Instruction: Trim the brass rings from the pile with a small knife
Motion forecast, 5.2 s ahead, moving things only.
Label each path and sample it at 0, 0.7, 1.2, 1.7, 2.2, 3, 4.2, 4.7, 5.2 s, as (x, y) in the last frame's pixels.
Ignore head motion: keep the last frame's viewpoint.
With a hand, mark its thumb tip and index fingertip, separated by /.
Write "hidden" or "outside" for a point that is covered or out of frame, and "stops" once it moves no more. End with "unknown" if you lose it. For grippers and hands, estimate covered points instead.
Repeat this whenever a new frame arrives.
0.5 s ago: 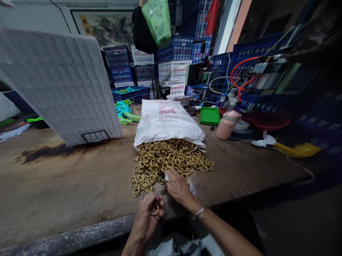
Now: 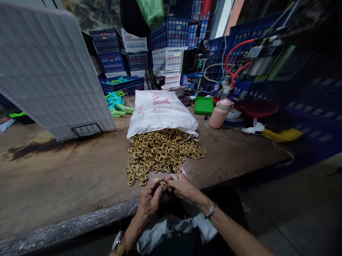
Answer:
small knife with white-wrapped handle: (166, 183) (169, 181) (164, 185) (168, 176) (153, 170) (166, 178) (161, 171) (156, 167) (162, 178)
brass ring: (164, 184) (160, 186) (159, 185) (160, 186) hidden hidden hidden (145, 199) hidden
brass ring: hidden hidden hidden hidden hidden (158, 186) (150, 197) (146, 197) hidden
left hand: (162, 187)/(164, 180) (161, 183)/(163, 194) (161, 181)/(161, 188) (157, 185)/(158, 192) (148, 188)/(150, 185) (159, 183)/(160, 189) (151, 185)/(153, 190) (145, 185)/(148, 188) (154, 179)/(155, 183)
right hand: (165, 181)/(167, 185) (162, 181)/(165, 186) (169, 190)/(164, 189) (173, 181)/(168, 178) (160, 172)/(156, 169) (160, 180)/(162, 182) (166, 177)/(161, 174) (161, 171)/(158, 167) (158, 179)/(156, 179)

